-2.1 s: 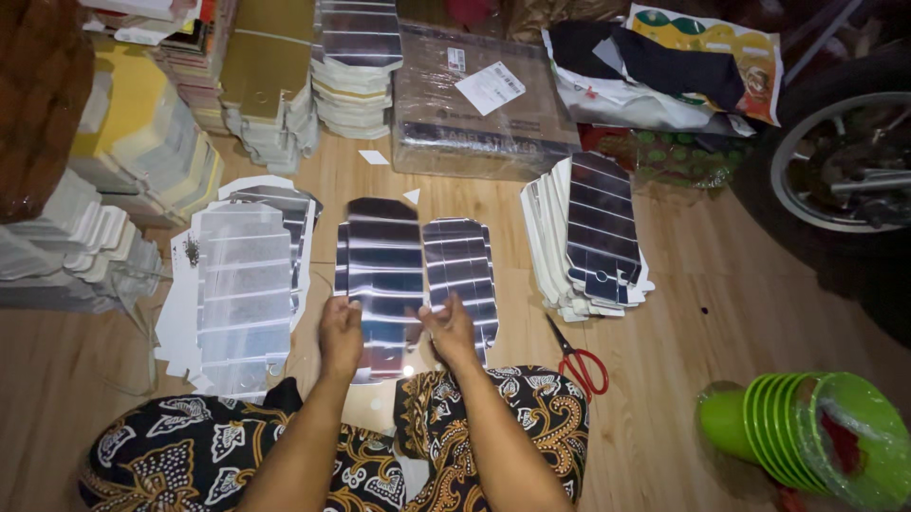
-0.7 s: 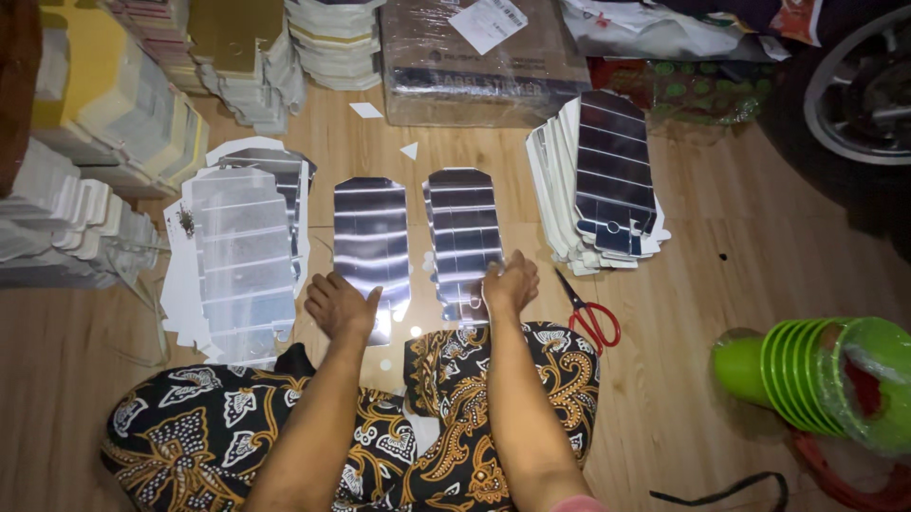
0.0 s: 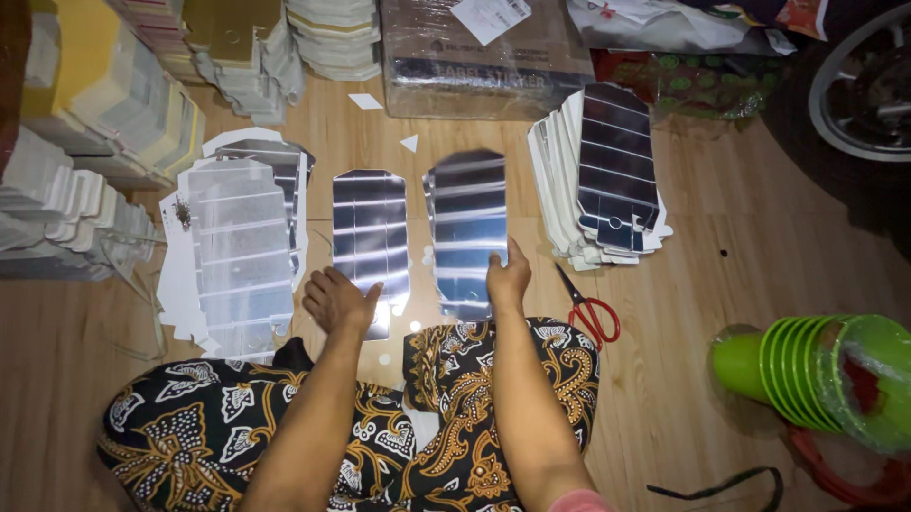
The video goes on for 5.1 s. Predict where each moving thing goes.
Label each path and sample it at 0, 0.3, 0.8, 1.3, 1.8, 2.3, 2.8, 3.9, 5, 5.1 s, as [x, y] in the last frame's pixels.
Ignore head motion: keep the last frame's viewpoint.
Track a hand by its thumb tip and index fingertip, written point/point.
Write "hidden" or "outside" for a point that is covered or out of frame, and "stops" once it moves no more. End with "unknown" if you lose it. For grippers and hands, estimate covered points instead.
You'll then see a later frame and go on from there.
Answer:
silver foil box blank: [370, 247] [384, 240] [458, 226] [460, 238] [460, 238] [460, 238] hidden hidden hidden hidden
silver foil box blank: hidden hidden [375, 247] [377, 242] [383, 239] [390, 249] [450, 230] hidden hidden hidden
silver foil box blank: hidden hidden hidden hidden hidden hidden [392, 246] [469, 236] hidden hidden
silver foil box blank: hidden hidden hidden hidden hidden hidden hidden [375, 249] [402, 245] [402, 241]
left hand: [382, 286]/[326, 270] [365, 272]/[348, 263] [385, 285]/[329, 270] [359, 273]/[342, 268] [397, 272]/[389, 258] [397, 274]/[392, 263] [387, 269]/[387, 260] [386, 290]/[346, 278] [373, 271]/[366, 265] [386, 278]/[372, 265]
right hand: [490, 252]/[505, 236] [458, 257]/[486, 239] [490, 254]/[500, 238] [426, 272]/[445, 252] [412, 282]/[406, 267] [401, 287]/[393, 274] [485, 257]/[487, 247] [481, 259]/[506, 240] [434, 262]/[433, 251] [433, 267]/[428, 255]

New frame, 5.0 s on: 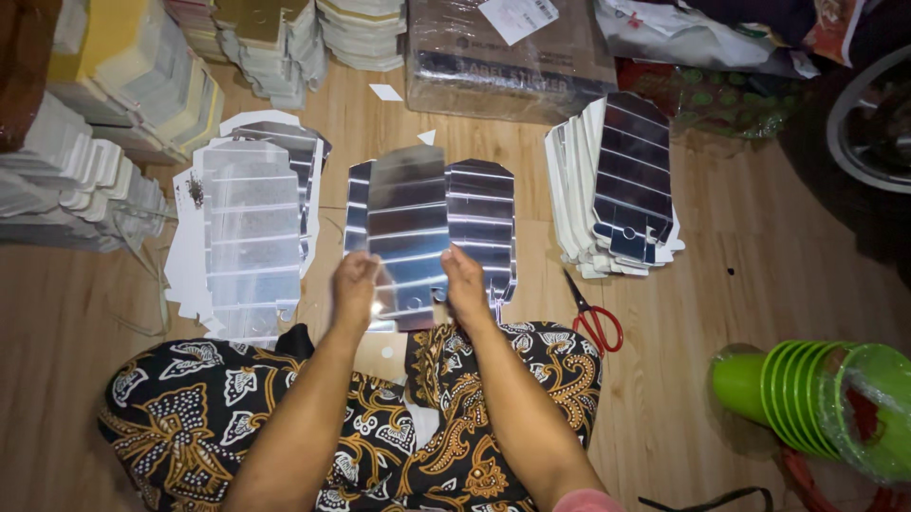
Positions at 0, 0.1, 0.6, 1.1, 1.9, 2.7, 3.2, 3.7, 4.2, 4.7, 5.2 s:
silver foil box blank: [408, 236] [409, 232] [405, 238] [457, 229] hidden hidden hidden hidden hidden hidden hidden
silver foil box blank: hidden hidden hidden [386, 238] [478, 223] [477, 233] [477, 233] [477, 233] hidden hidden hidden
silver foil box blank: hidden hidden hidden hidden [381, 238] [386, 245] [378, 239] [396, 247] [479, 234] hidden hidden
silver foil box blank: hidden hidden hidden hidden hidden hidden hidden hidden [388, 242] [442, 221] [478, 231]
left hand: [378, 260]/[371, 254] [391, 268]/[378, 254] [407, 263]/[405, 250] [393, 255]/[394, 245] [405, 279]/[375, 257] [395, 284]/[356, 264] [397, 260]/[385, 269] [402, 261]/[400, 254] [397, 256]/[394, 251] [407, 270]/[371, 256] [368, 260]/[351, 257]
right hand: [441, 255]/[440, 244] [440, 260]/[435, 248] [411, 282]/[405, 262] [497, 257]/[493, 251] [498, 253]/[511, 243] [409, 283]/[425, 266] [407, 282]/[402, 268] [411, 283]/[405, 267] [501, 253]/[514, 247] [466, 253]/[470, 245] [455, 252]/[468, 241]

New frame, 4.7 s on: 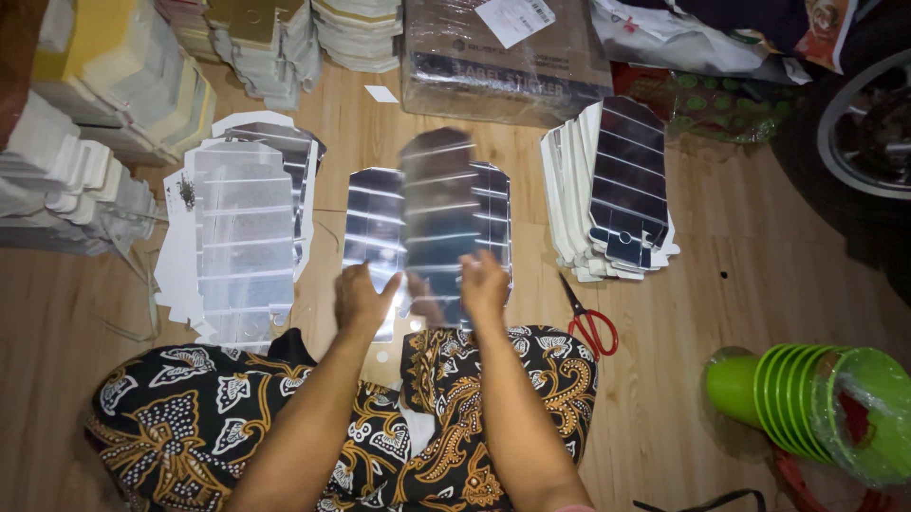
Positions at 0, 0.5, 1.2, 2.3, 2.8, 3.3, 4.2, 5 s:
silver foil box blank: [440, 228] [476, 237] hidden hidden hidden hidden hidden hidden
silver foil box blank: [374, 245] [386, 244] [472, 239] hidden hidden hidden hidden hidden
silver foil box blank: hidden hidden [371, 238] [472, 242] [480, 235] hidden hidden hidden
silver foil box blank: hidden hidden hidden [372, 242] [414, 226] [469, 242] stops
left hand: [404, 276]/[367, 261] [365, 265]/[347, 263] [377, 275]/[322, 260] [378, 279]/[325, 264] [377, 258]/[380, 253] [372, 277]/[334, 261] [346, 262]/[322, 257] [358, 267]/[358, 273]
right hand: [463, 260]/[467, 251] [452, 259]/[465, 247] [498, 254]/[513, 247] [495, 262]/[517, 249] [446, 261]/[456, 243] [483, 255]/[507, 240] [421, 283]/[427, 259] [409, 267]/[421, 250]

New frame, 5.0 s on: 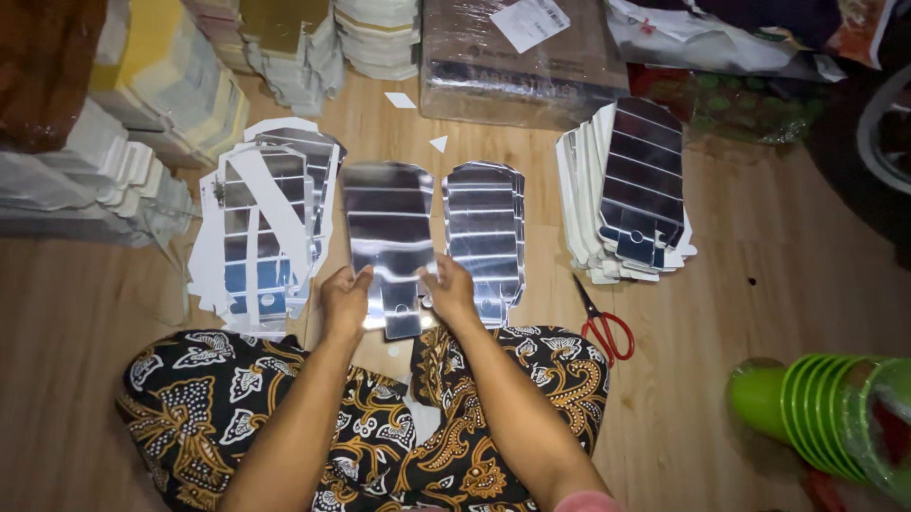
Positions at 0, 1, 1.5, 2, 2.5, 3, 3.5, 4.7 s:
silver foil box blank: [390, 246] [480, 241] hidden hidden hidden hidden hidden hidden
silver foil box blank: hidden [395, 244] [478, 244] stops
silver sheet with wide white strip: hidden hidden [385, 245] [390, 260] [370, 230] [266, 241] [266, 241] hidden
silver sheet with thin white strips: hidden hidden hidden hidden [399, 260] [399, 260] [386, 262] [296, 236]
left hand: [370, 268]/[370, 273] [383, 266]/[374, 259] [389, 286]/[337, 265] [389, 298]/[352, 281] [343, 253]/[339, 252] [366, 280]/[343, 269] [379, 289]/[354, 278] [335, 257]/[311, 244]
right hand: [419, 269]/[432, 252] [428, 274]/[446, 260] [510, 259]/[523, 248] [402, 316]/[427, 280] [415, 286]/[433, 275] [408, 296]/[430, 285] [414, 292]/[427, 271] [405, 304]/[430, 279]

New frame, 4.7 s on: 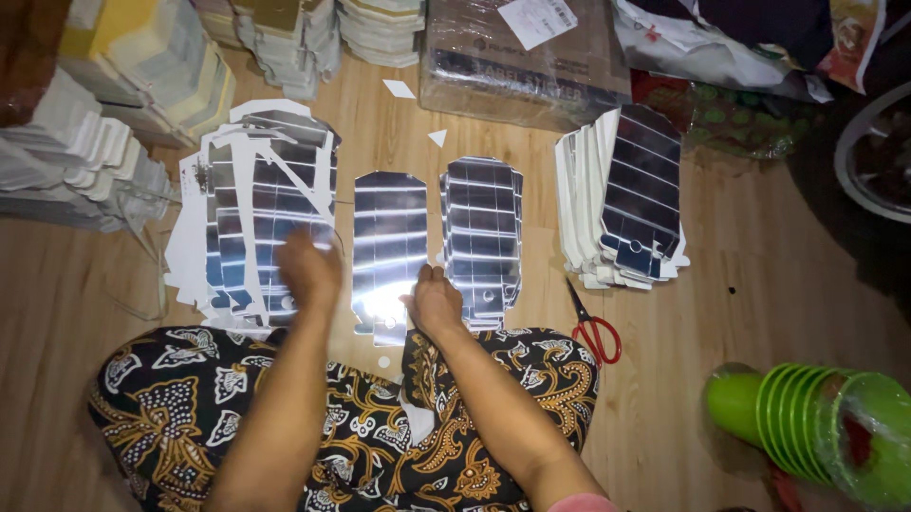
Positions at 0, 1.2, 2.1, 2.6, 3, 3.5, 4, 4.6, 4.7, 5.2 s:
silver foil box blank: [390, 253] [392, 236] [492, 237] stops
silver foil box blank: hidden hidden [390, 249] [403, 253] [404, 247] [397, 233] [408, 237] stops
left hand: [331, 247]/[307, 233] [370, 250]/[368, 276] [388, 283]/[351, 268] [379, 263]/[379, 268] [377, 259]/[374, 257] [404, 261]/[408, 259] [401, 259]/[387, 224] [405, 262]/[382, 226] stops
right hand: [401, 298]/[427, 273] [435, 269]/[437, 257] [409, 290]/[430, 274] [413, 281]/[425, 266] [443, 259]/[435, 252] [410, 277]/[405, 264] [418, 275]/[414, 256] [411, 282]/[415, 263] [411, 283]/[416, 263] [417, 277]/[415, 256]

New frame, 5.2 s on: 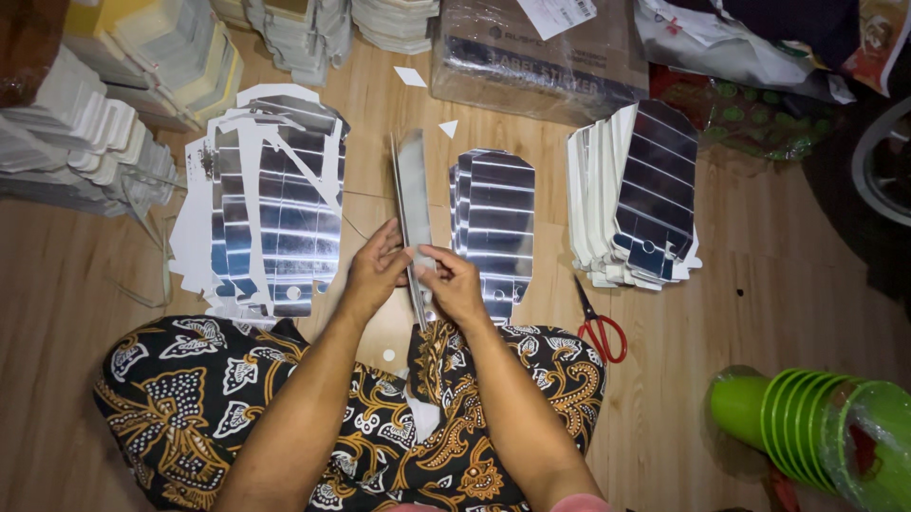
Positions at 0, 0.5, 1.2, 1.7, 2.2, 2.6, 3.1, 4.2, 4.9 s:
silver foil box blank: [414, 223] [417, 223] [416, 222] [418, 222] [434, 222] [483, 237] [490, 236] [513, 269] [513, 269]
left hand: [410, 252]/[393, 219] [411, 252]/[395, 223] [410, 251]/[399, 226] [406, 250]/[407, 231] [416, 252]/[423, 247] [443, 246]/[425, 231] [477, 242]/[458, 233] [395, 230]/[399, 226] [444, 270]/[450, 264]
right hand: [424, 268]/[422, 246] [415, 274]/[423, 246] [417, 274]/[423, 250] [429, 266]/[429, 247] [459, 258]/[471, 228] [520, 253]/[537, 252] [500, 247]/[519, 250] [485, 96]/[481, 101] outside

